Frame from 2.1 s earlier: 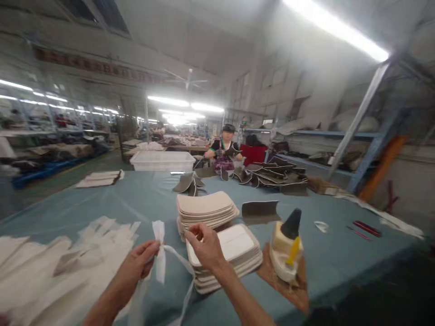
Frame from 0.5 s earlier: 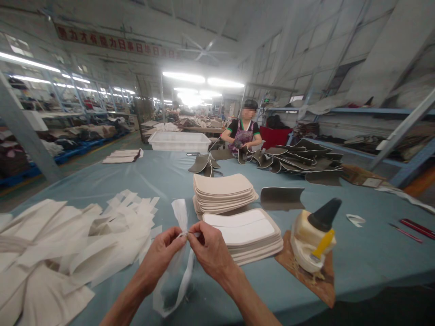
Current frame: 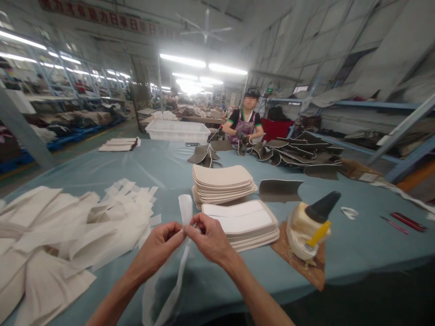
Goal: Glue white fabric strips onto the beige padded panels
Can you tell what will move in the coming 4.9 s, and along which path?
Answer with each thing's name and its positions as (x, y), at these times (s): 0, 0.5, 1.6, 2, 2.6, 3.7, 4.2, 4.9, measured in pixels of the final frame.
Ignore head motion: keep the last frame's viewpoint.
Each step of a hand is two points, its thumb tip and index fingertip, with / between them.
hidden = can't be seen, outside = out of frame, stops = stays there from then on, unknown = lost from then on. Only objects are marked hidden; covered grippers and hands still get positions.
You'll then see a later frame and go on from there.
knotted white fabric strip: (186, 230) (184, 240) (178, 238) (176, 239) (177, 245) (172, 262) (176, 254) (174, 259)
left hand: (189, 230)/(184, 241) (179, 231)/(166, 241) (178, 246)/(180, 246) (177, 247)/(179, 248) (177, 241)/(174, 255) (177, 246)/(174, 260) stops
right hand: (186, 228)/(189, 230) (190, 242)/(183, 246) (185, 244)/(185, 246) (185, 243)/(182, 246) (182, 244)/(183, 252) (179, 238)/(187, 249) (184, 248)/(182, 251) (183, 249)/(184, 253)

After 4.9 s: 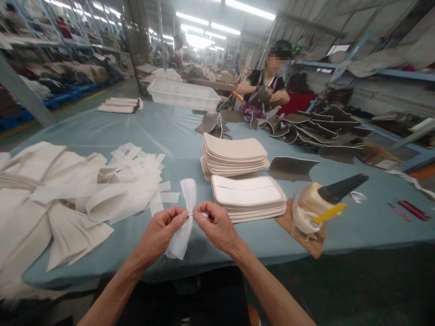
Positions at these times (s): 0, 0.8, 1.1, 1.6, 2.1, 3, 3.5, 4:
knotted white fabric strip: (186, 222) (180, 220) (177, 224) (180, 221) (178, 220) (189, 217) (193, 215) (190, 222)
left hand: (189, 214)/(187, 222) (190, 205)/(184, 216) (186, 201)/(177, 217) (190, 195)/(181, 212) (189, 195)/(183, 210) (192, 214)/(190, 217) (194, 215)/(194, 216) (194, 217)/(189, 221)
right hand: (195, 214)/(195, 218) (182, 219)/(192, 226) (188, 220)/(195, 225) (189, 210)/(190, 214) (180, 217)/(191, 224) (191, 211)/(193, 218) (195, 205)/(200, 219) (195, 207)/(197, 221)

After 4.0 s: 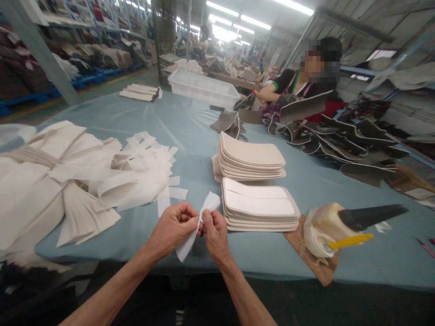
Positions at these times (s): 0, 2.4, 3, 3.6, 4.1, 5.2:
knotted white fabric strip: (198, 225) (200, 230) (193, 218) (193, 226) (193, 224) (188, 229)
left hand: (202, 221)/(196, 223) (197, 235)/(194, 238) (190, 225)/(186, 227) (194, 227)/(192, 229) (193, 217)/(188, 211) (191, 225)/(190, 224)
right hand: (205, 209)/(204, 223) (198, 234)/(203, 233) (200, 220)/(198, 222) (200, 224)/(198, 225) (200, 216)/(200, 221) (193, 226)/(194, 228)

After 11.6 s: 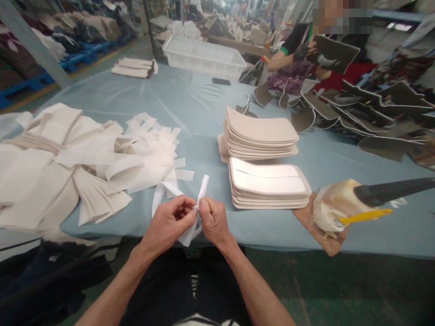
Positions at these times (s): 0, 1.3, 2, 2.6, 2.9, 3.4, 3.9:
left hand: (197, 211)/(197, 212) (196, 202)/(195, 208) (200, 206)/(197, 211) (197, 213)/(194, 216) (199, 215)/(194, 219) (199, 216)/(196, 217) (202, 212)/(200, 215)
right hand: (201, 200)/(206, 216) (201, 196)/(204, 212) (206, 206)/(202, 211) (204, 210)/(200, 210) (203, 214)/(201, 214) (207, 211)/(202, 213) (207, 211)/(204, 215)

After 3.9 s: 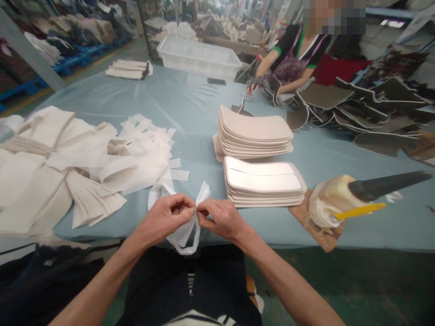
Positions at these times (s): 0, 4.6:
right hand: (201, 210)/(198, 215) (431, 207)/outside

